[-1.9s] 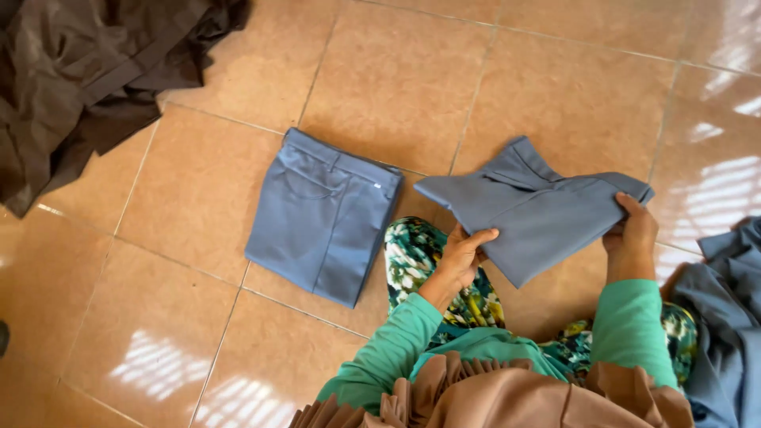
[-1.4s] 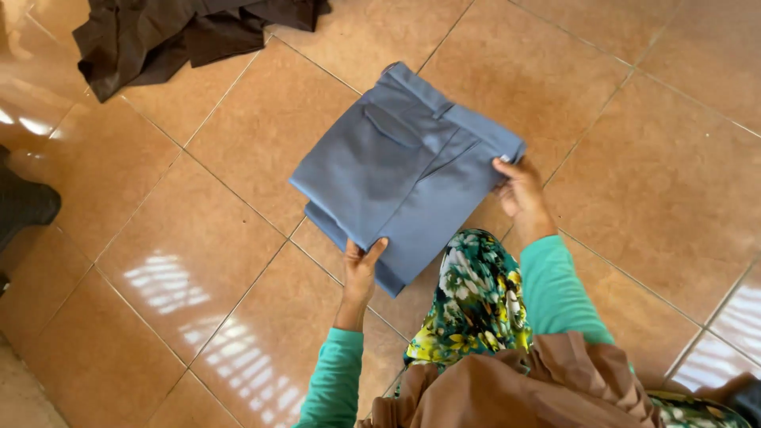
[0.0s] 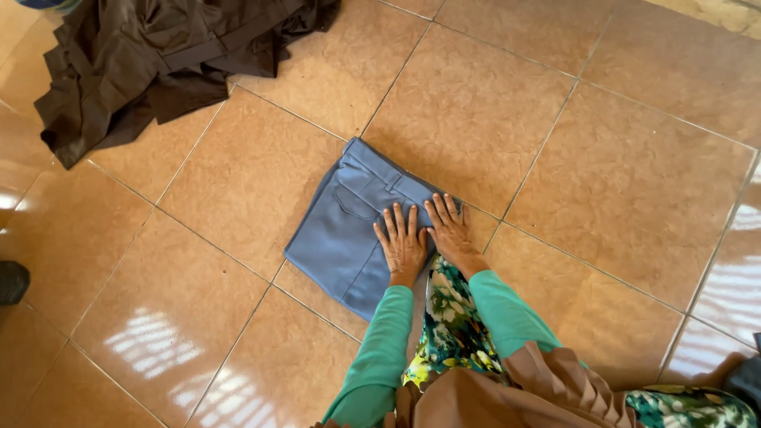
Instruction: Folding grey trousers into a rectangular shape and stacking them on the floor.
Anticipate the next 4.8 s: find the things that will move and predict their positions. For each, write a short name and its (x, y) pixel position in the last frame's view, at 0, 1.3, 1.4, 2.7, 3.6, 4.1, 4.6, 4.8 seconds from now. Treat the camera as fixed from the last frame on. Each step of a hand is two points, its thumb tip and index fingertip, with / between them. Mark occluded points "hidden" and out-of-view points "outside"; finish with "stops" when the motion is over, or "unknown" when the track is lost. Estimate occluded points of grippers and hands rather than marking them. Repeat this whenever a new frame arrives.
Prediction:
left hand: (423, 228)/(413, 205) (563, 255)/(566, 226) (578, 262)/(580, 232) outside outside outside outside outside
right hand: (430, 228)/(426, 201) (573, 264)/(598, 243) (588, 270)/(615, 250) outside outside outside outside outside

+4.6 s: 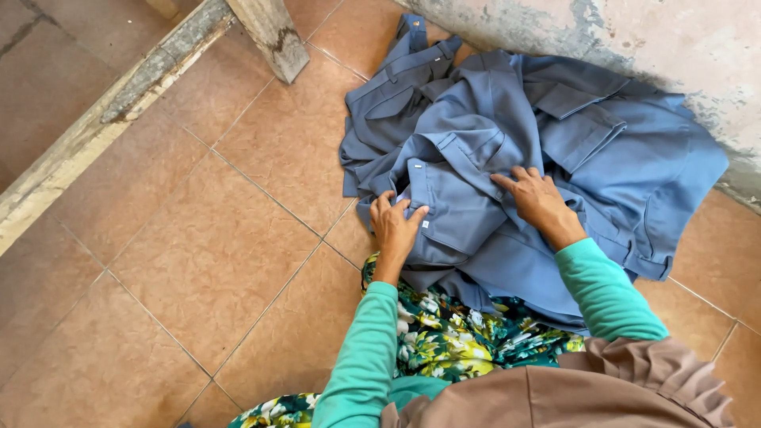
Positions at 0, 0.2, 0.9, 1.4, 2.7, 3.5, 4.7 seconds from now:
grey trousers: (464, 184) (458, 186) (430, 170) (405, 176) (345, 200) (259, 280) (230, 342)
left hand: (427, 210)/(410, 205) (416, 218)/(404, 223) (373, 234)/(345, 212) (328, 244)/(324, 239) (215, 331)/(213, 320) (265, 377)/(233, 352) (257, 347)/(277, 354)
right hand: (523, 199)/(495, 177) (514, 200)/(511, 188) (362, 217)/(365, 205) (370, 237)/(361, 221) (331, 247)/(328, 248) (251, 355)/(257, 354) (283, 361)/(292, 359)

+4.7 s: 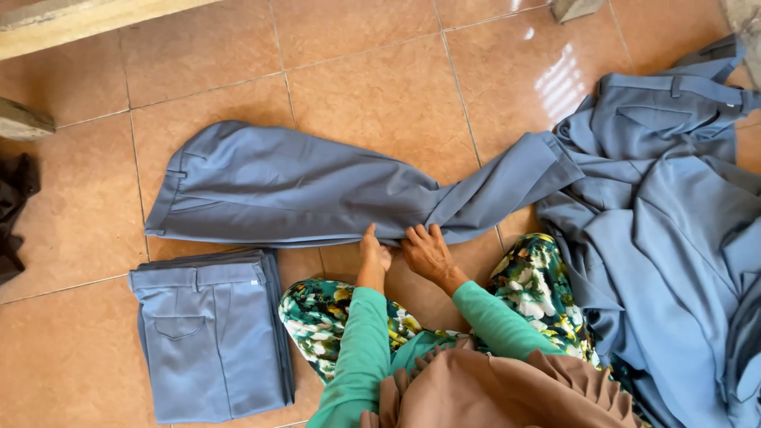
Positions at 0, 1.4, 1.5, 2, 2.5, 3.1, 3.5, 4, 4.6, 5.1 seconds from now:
grey trousers: (363, 193) (319, 194) (321, 192) (319, 196) (316, 185) (317, 195) (318, 192) (318, 198) (387, 207) (384, 197)
left hand: (371, 212)/(370, 228) (296, 222)/(289, 240) (312, 231)/(299, 247) (408, 245)/(425, 258) (314, 204)/(326, 198) (328, 220)/(322, 236) (329, 223)/(321, 239) (331, 227)/(322, 243) (420, 243)/(422, 260) (486, 275)/(481, 245)
right hand: (404, 243)/(412, 247) (466, 221)/(487, 208) (463, 221)/(488, 204) (472, 204)/(477, 195) (458, 150)/(454, 116) (464, 210)/(474, 192) (475, 208)/(481, 194) (458, 204)/(471, 204) (601, 189)/(597, 173) (541, 152)/(556, 127)

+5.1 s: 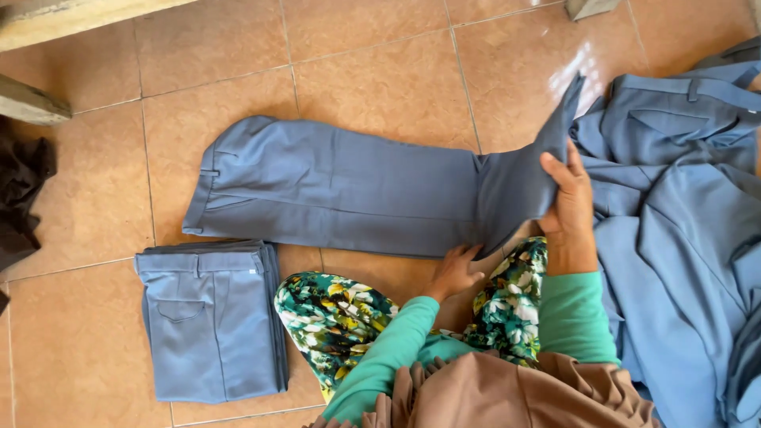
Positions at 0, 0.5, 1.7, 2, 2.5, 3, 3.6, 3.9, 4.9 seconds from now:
grey trousers: (386, 193) (338, 193) (325, 188) (324, 189) (325, 189) (328, 194) (390, 207) (433, 210) (396, 216)
left hand: (484, 276)/(481, 246) (396, 230)/(395, 242) (398, 208)/(374, 187) (398, 207)/(374, 186) (399, 206)/(374, 185) (392, 209)/(373, 188) (411, 237)/(403, 222) (450, 274)/(453, 255) (362, 239)/(343, 243)
right hand: (544, 157)/(561, 132) (447, 197)/(449, 184) (428, 167)/(424, 145) (441, 174)/(447, 161) (464, 164)/(464, 150) (456, 221)/(483, 201) (522, 223)/(532, 194) (501, 192)/(515, 158) (438, 251)/(438, 243)

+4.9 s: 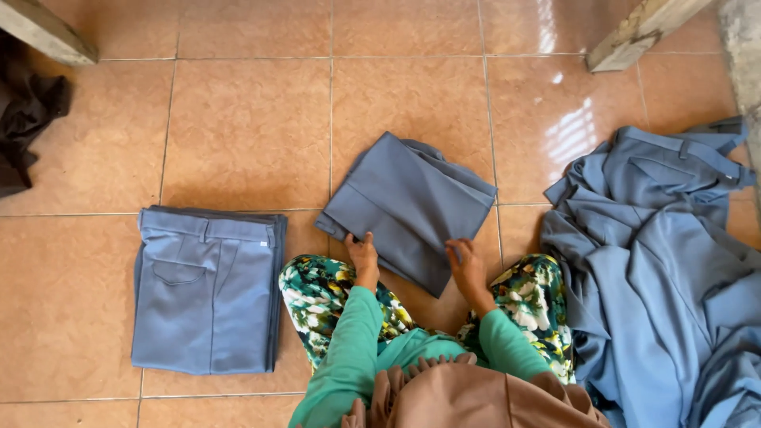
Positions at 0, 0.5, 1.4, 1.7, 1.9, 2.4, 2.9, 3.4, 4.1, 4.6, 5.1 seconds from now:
grey trousers: (408, 212) (411, 213) (411, 210) (419, 209) (410, 216) (427, 219) (440, 217) (435, 216) (419, 223) (402, 212) (432, 209)
left hand: (371, 230)/(350, 233) (439, 280)/(413, 279) (432, 276)/(398, 277) (418, 281)/(399, 273) (426, 287)/(400, 281) (462, 304)/(455, 306) (366, 225)/(353, 221) (372, 242)/(348, 230) (384, 248)/(379, 250) (453, 189)/(425, 162) (406, 239)/(400, 222)
right hand: (445, 250)/(446, 243) (487, 214)/(489, 209) (487, 210)/(489, 212) (516, 182)/(516, 178) (524, 178)/(523, 174) (480, 209)/(485, 191) (445, 266)/(448, 239) (437, 284)/(444, 253) (449, 281)/(443, 247) (441, 259)/(452, 246) (482, 265)/(490, 244)

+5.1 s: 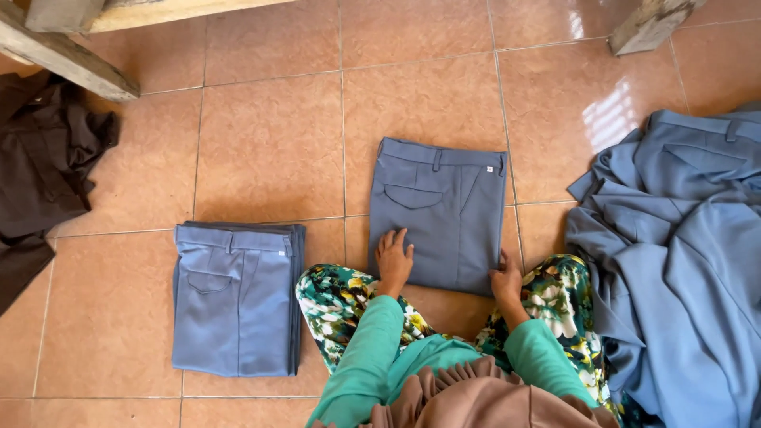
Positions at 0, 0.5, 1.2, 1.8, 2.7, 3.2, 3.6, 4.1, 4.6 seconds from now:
grey trousers: (438, 216) (431, 209) (433, 207) (432, 212) (435, 213) (424, 219) (438, 245) (313, 239) (221, 302)
left hand: (412, 248)/(406, 231) (410, 226)/(401, 207) (376, 158)/(369, 159) (363, 225)/(360, 226) (382, 245)/(376, 245) (435, 265)/(413, 279) (432, 290)/(417, 290) (285, 303)/(281, 294) (244, 368)/(240, 364)
right hand: (493, 272)/(501, 249) (473, 235)/(487, 216) (496, 172)/(502, 176) (493, 224)/(501, 226) (482, 280)/(501, 259) (457, 290)/(465, 281) (504, 221)/(515, 221) (366, 162)/(365, 149) (274, 248)/(274, 238)

